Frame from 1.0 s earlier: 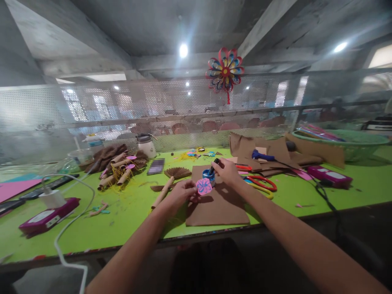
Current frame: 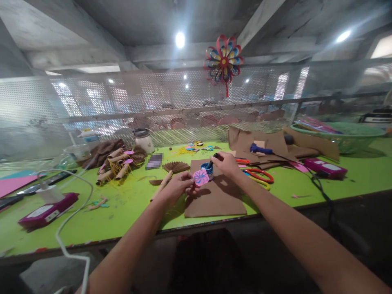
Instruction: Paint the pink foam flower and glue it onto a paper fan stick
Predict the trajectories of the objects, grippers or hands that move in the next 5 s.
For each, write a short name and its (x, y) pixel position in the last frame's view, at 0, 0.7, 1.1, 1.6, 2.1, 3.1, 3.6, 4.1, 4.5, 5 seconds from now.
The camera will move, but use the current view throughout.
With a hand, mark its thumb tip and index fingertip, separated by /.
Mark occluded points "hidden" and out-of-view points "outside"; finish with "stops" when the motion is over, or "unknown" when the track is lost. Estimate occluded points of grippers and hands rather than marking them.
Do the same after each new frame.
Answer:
pink foam flower: (201, 177) (200, 178) (200, 179) (193, 171) (196, 173) (202, 168) (202, 171) (199, 181) (197, 174) (195, 178)
brown paper fan stick: (169, 176) (169, 176) (169, 176) (169, 176) (169, 176) (169, 176) (165, 178) (167, 168) (170, 159) (180, 157)
left hand: (199, 181)/(195, 182) (199, 181)/(195, 182) (199, 181)/(194, 183) (191, 173)/(188, 176) (195, 176)/(192, 178) (187, 172)/(186, 172) (167, 185)/(158, 192) unknown
right hand: (211, 157)/(217, 163) (212, 155)/(213, 159) (216, 149)/(217, 158) (223, 151)/(222, 157) (205, 172)/(202, 174) (209, 170)/(208, 172) (209, 172)/(209, 175) (205, 181)/(208, 183) (205, 175)/(207, 177) (202, 177)/(205, 181)

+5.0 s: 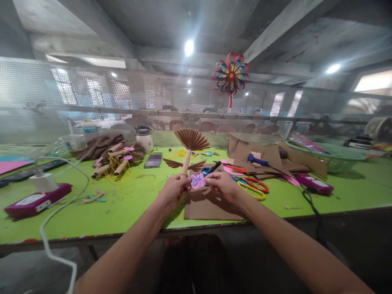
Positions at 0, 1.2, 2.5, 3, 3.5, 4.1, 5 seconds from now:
pink foam flower: (198, 180) (183, 152) (195, 167) (204, 163) (204, 171) (203, 173) (202, 170)
black paintbrush: (216, 167) (214, 161) (216, 140) stops
small blue paint jar: (206, 173) (205, 168) (214, 146) stops
brown paper fan stick: (187, 158) (166, 134) (182, 145) (192, 139) (194, 148) (191, 151) (187, 151)
blue hot glue gun: (257, 160) (257, 160) hidden (254, 158) (255, 155) (250, 155) (215, 163)
left hand: (194, 179)/(190, 181) (179, 155)/(175, 157) (190, 167)/(188, 170) (200, 162)/(197, 163) (201, 168)/(198, 172) (200, 171)/(197, 174) (197, 173)/(195, 172)
right hand: (205, 180)/(207, 184) (205, 173)/(206, 158) (239, 156)/(239, 157) (258, 159)/(258, 158) (257, 159)/(257, 157) (256, 157)/(254, 153) (216, 165)/(208, 171)

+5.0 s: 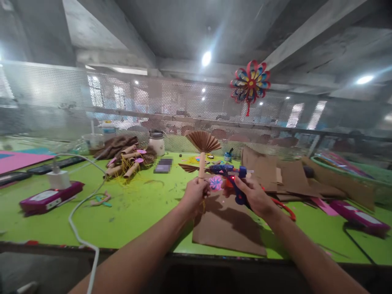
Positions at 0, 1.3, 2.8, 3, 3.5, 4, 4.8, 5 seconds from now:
pink foam flower: (216, 182) (220, 189) (221, 191) (221, 192) (221, 192) (221, 191) (217, 189) (218, 189)
brown paper fan stick: (203, 160) (208, 162) (210, 164) (210, 165) (210, 165) (210, 164) (206, 165) (206, 165)
blue hot glue gun: (233, 176) (239, 175) (239, 174) (237, 175) (239, 175) (241, 174) (241, 175) (239, 177)
left hand: (210, 184)/(208, 183) (216, 188)/(210, 189) (217, 188)/(212, 189) (217, 190)/(211, 190) (216, 189)/(211, 189) stops
right hand: (235, 179)/(224, 184) (240, 177)/(234, 186) (240, 178)/(235, 185) (239, 178)/(236, 188) (240, 179)/(234, 186) (242, 176)/(236, 186) (246, 182)/(241, 177) (245, 184)/(240, 179)

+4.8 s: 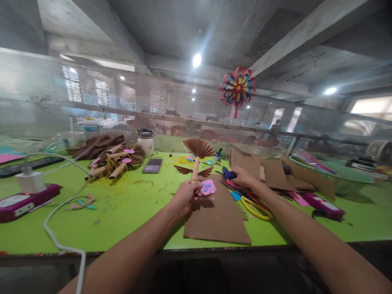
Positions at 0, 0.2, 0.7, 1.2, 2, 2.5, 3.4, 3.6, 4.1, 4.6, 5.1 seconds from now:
pink foam flower: (208, 187) (209, 187) (208, 185) (208, 183) (202, 169) stops
brown paper fan stick: (197, 164) (197, 165) (196, 163) (196, 163) (203, 160) stops
blue hot glue gun: (229, 174) (228, 176) (241, 176) stops
left hand: (203, 185)/(201, 186) (204, 186)/(202, 187) (203, 184)/(199, 185) (204, 183)/(201, 184) (205, 186)/(202, 187) (203, 177)/(206, 187) stops
right hand: (234, 180)/(229, 176) (233, 182)/(229, 177) (213, 173)/(214, 179) (215, 186)/(215, 188) (206, 173)/(207, 176) (207, 174)/(208, 179) (208, 175)/(209, 181) stops

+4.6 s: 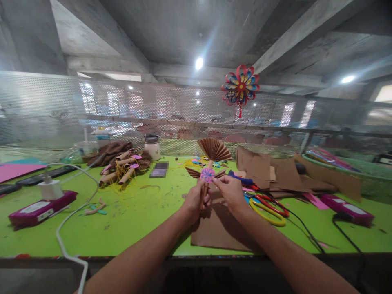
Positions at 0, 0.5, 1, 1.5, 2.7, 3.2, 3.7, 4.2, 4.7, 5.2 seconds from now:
left hand: (206, 179)/(210, 192) (205, 178)/(211, 192) (205, 179)/(211, 192) (204, 177)/(209, 191) (206, 178)/(211, 189) (207, 178)/(212, 192) (207, 179)/(212, 191) (207, 179)/(212, 192) (207, 178)/(212, 191) (211, 191)/(206, 191)
right hand: (213, 177)/(215, 185) (213, 177)/(215, 186) (213, 178)/(215, 186) (218, 175)/(218, 180) (214, 178)/(214, 187) (214, 179)/(213, 187) (214, 179)/(215, 190) (214, 179)/(215, 189) (215, 178)/(214, 188) (223, 170)/(219, 179)

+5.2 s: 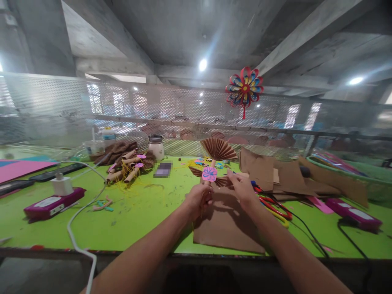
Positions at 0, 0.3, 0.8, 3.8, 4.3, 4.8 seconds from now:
pink foam flower: (209, 174) (197, 167) (188, 162) hidden hidden (138, 143)
brown paper fan stick: (213, 163) (197, 158) (186, 153) hidden hidden (134, 148)
left hand: (214, 191)/(209, 191) (204, 180)/(202, 182) (196, 171)/(198, 174) unknown
right hand: (226, 170)/(222, 179) (224, 173)/(222, 181) (210, 188)/(210, 197) (193, 223)/(190, 228) (196, 221)/(190, 224) (197, 220)/(195, 224)

